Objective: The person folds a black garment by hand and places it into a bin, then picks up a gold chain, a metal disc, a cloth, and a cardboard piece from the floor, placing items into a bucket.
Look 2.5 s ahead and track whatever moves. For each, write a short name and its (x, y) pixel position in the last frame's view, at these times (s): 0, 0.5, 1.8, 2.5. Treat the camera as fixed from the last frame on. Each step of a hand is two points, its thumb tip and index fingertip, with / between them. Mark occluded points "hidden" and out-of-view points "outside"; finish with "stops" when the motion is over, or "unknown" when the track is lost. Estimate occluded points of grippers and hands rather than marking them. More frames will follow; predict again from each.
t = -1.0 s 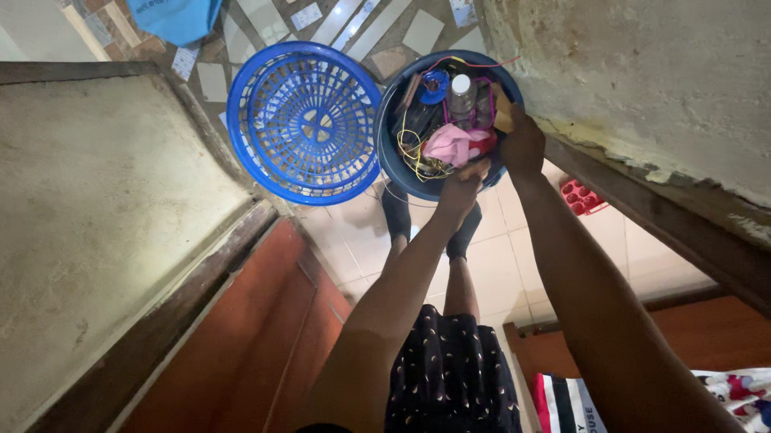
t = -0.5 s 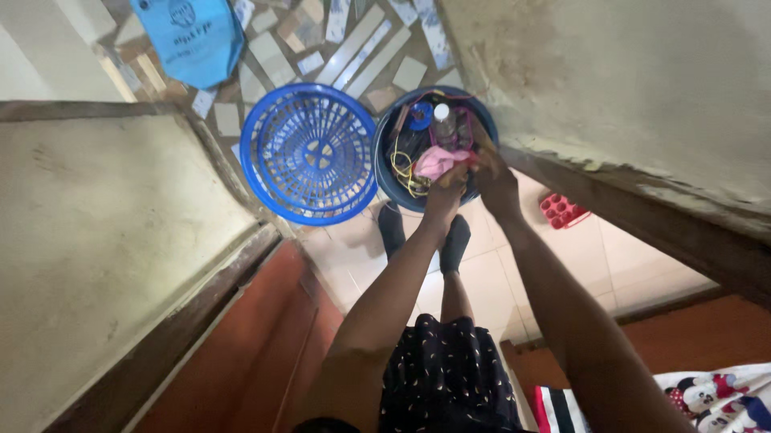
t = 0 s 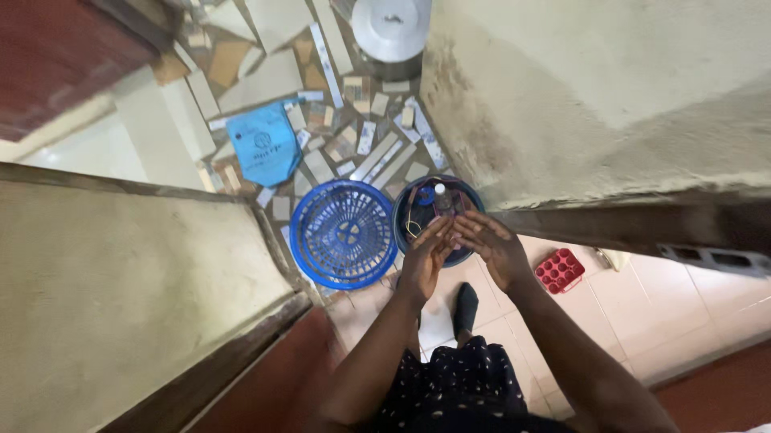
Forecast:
left hand: (438, 233)/(448, 218) (476, 259)/(497, 229) outside outside
right hand: (485, 224)/(469, 212) (565, 262)/(540, 233) outside outside

